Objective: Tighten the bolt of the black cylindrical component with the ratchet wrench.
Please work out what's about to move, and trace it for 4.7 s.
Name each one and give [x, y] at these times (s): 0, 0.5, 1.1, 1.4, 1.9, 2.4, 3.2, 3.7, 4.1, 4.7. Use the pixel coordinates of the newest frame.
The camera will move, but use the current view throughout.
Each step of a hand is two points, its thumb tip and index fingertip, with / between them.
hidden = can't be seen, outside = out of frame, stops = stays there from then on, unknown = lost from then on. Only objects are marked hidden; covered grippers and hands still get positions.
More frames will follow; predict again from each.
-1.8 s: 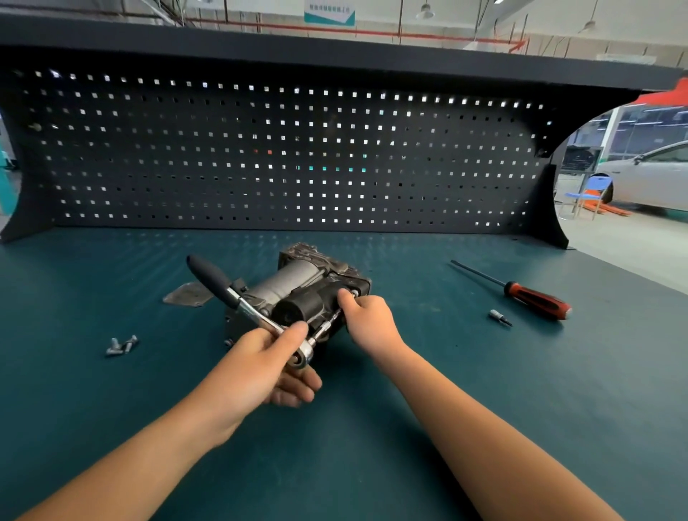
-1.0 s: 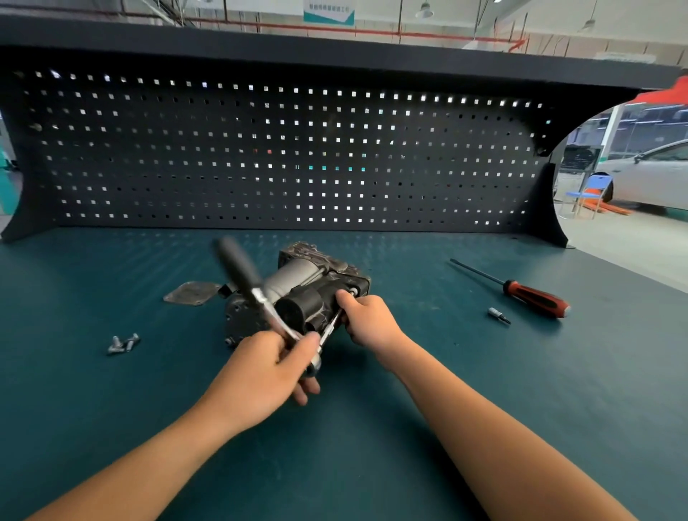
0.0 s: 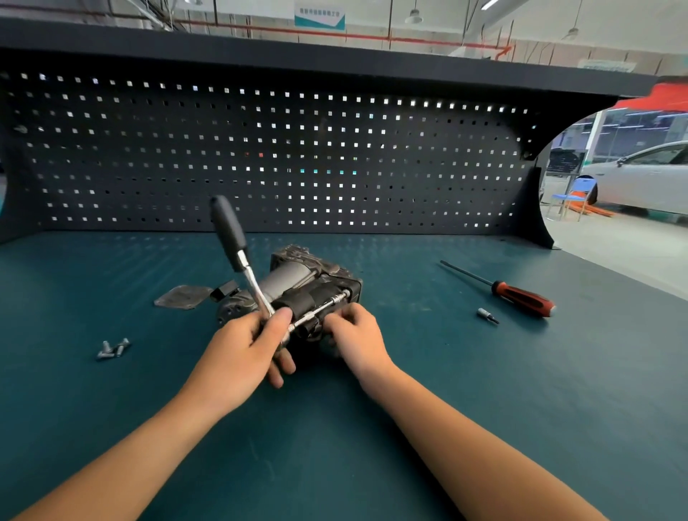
ratchet wrench with black handle: [251, 279] [351, 380] [275, 299] [344, 390] [243, 302] [346, 354] [285, 304] [247, 305] [295, 299] [242, 312]
left hand: [285, 308]/[286, 340] [310, 384]/[306, 344] [315, 335]/[305, 317] [303, 392]/[313, 349] [291, 310]/[285, 335] [329, 361]/[294, 338] [316, 344]/[296, 336] [291, 314]/[291, 347] [311, 329]/[288, 331] [291, 318]/[290, 338]
right hand: [324, 319]/[330, 322] [324, 290]/[339, 321] [328, 292]/[349, 320] [332, 291]/[350, 316] [334, 296]/[349, 312] [320, 290]/[335, 324] [330, 291]/[349, 316] [331, 294]/[345, 314] [326, 291]/[346, 317] [332, 293]/[345, 315]

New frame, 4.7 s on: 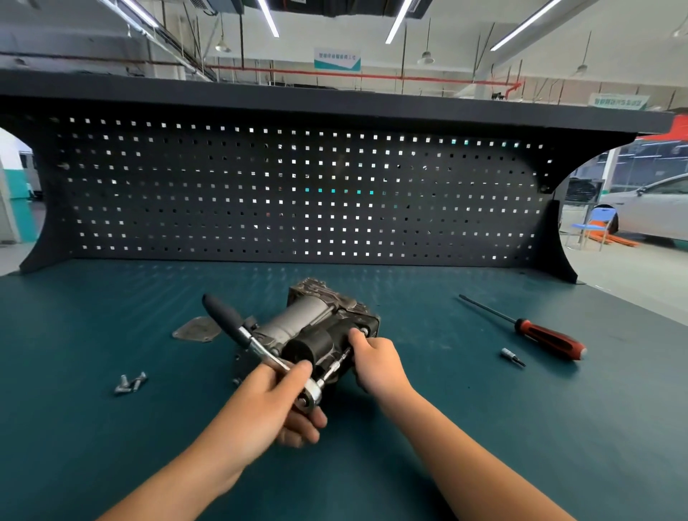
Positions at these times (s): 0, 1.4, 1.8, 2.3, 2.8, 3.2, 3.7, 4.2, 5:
ratchet wrench with black handle: [260, 351] [364, 418] [258, 349] [361, 398] [289, 340] [365, 409] [251, 336] [353, 374] [347, 344]
left hand: [309, 359]/[307, 380] [339, 397]/[322, 366] [308, 356]/[310, 387] [345, 412]/[315, 388] [331, 380]/[319, 378] [331, 421]/[312, 389] [300, 347]/[296, 373] [342, 397]/[306, 384] [345, 378]/[320, 360]
right hand: [350, 330]/[364, 355] [351, 327]/[363, 356] [348, 330]/[365, 353] [345, 330]/[356, 363] [348, 330]/[363, 358] [346, 330]/[360, 354] [347, 327]/[366, 348] [346, 334]/[347, 357] [353, 338]/[351, 356]

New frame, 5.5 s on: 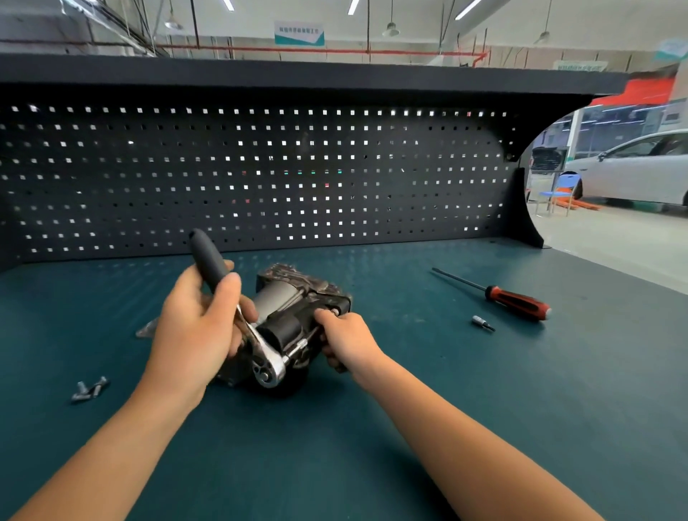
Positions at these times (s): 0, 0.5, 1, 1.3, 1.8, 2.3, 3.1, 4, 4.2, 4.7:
ratchet wrench with black handle: [239, 317] [318, 362] [274, 320] [341, 393] [241, 309] [261, 317] [254, 319] [232, 315] [233, 319] [318, 376]
left hand: [230, 267]/[237, 264] [356, 371]/[373, 314] [303, 296]/[294, 240] [378, 404]/[404, 345] [236, 270]/[239, 242] [276, 281]/[274, 280] [263, 278]/[261, 295] [234, 281]/[243, 298] [240, 290]/[245, 307] [347, 399]/[351, 349]
right hand: [314, 315]/[326, 334] [318, 322]/[320, 333] [319, 310]/[332, 342] [315, 310]/[323, 333] [319, 301]/[332, 333] [321, 313]/[328, 340] [324, 311]/[335, 337] [319, 309]/[328, 334] [319, 306]/[330, 334] [308, 299]/[325, 339]

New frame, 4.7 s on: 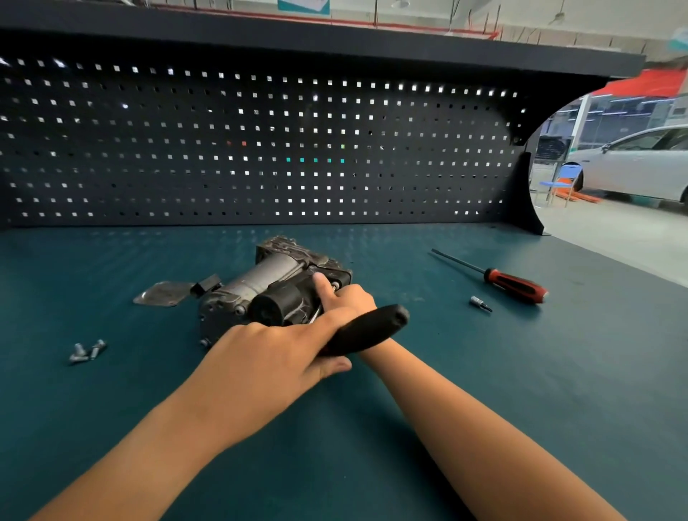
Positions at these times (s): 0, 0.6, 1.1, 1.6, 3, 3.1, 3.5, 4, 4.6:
ratchet wrench with black handle: [320, 343] [246, 269] [332, 360] [226, 284] [271, 274] [319, 306] [335, 316] [228, 277] [343, 330]
left hand: [350, 365]/[354, 318] [273, 273]/[256, 316] [310, 361]/[299, 365] [257, 280]/[257, 335] [290, 318]/[277, 318] [295, 326]/[295, 308] [305, 325]/[282, 299] [285, 300]/[275, 319] [313, 335]/[299, 306]
right hand: [309, 272]/[325, 312] [324, 283]/[327, 306] [312, 276]/[324, 308] [320, 283]/[331, 307] [311, 276]/[331, 308] [309, 278]/[325, 301] [318, 285]/[325, 301] stops

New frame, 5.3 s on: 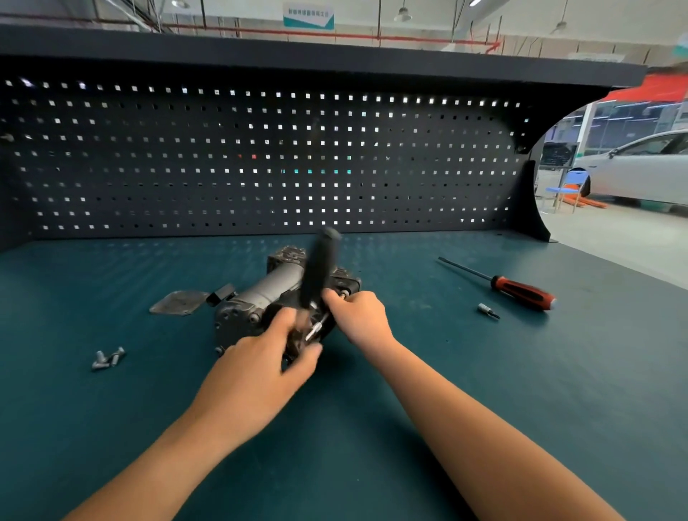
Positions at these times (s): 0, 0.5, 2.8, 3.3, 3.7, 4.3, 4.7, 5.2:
ratchet wrench with black handle: [306, 304] [306, 290] [293, 287] [331, 314] [264, 287] [327, 305] [257, 277] [256, 273]
left hand: [318, 344]/[309, 331] [321, 325]/[304, 349] [326, 180]/[310, 228] [424, 288]/[388, 306] [255, 180]/[254, 220] [426, 289]/[375, 297] [267, 184]/[252, 216] [284, 185]/[260, 221]
right hand: [322, 288]/[339, 316] [332, 296]/[338, 316] [334, 293]/[346, 310] [334, 336]/[337, 337] [328, 296]/[342, 315] [352, 335]/[355, 342] [331, 283]/[338, 317] [319, 288]/[311, 303]

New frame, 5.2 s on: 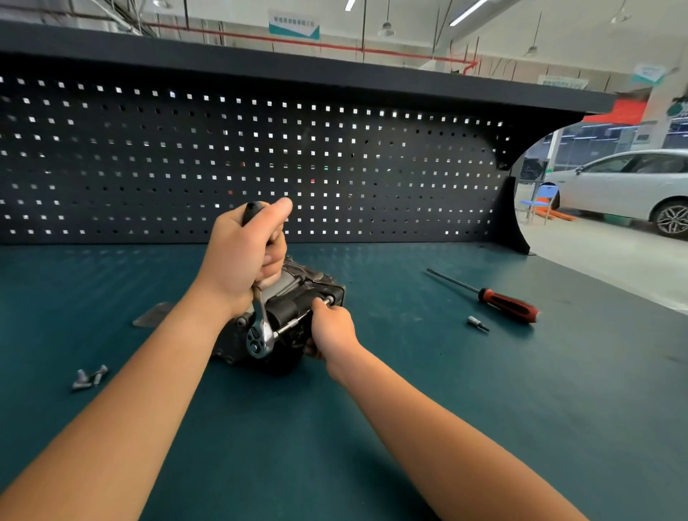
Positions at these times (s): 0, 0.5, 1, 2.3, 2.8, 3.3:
ratchet wrench with black handle: [258, 290] [270, 289] [266, 290] [313, 298] [253, 286] [290, 293]
left hand: [288, 201]/[264, 238] [321, 215]/[290, 245] [297, 203]/[277, 237] [380, 275]/[350, 293] [276, 199]/[254, 233] [357, 250]/[322, 264]
right hand: [314, 301]/[306, 317] [310, 296]/[316, 313] [308, 291]/[324, 318] unknown

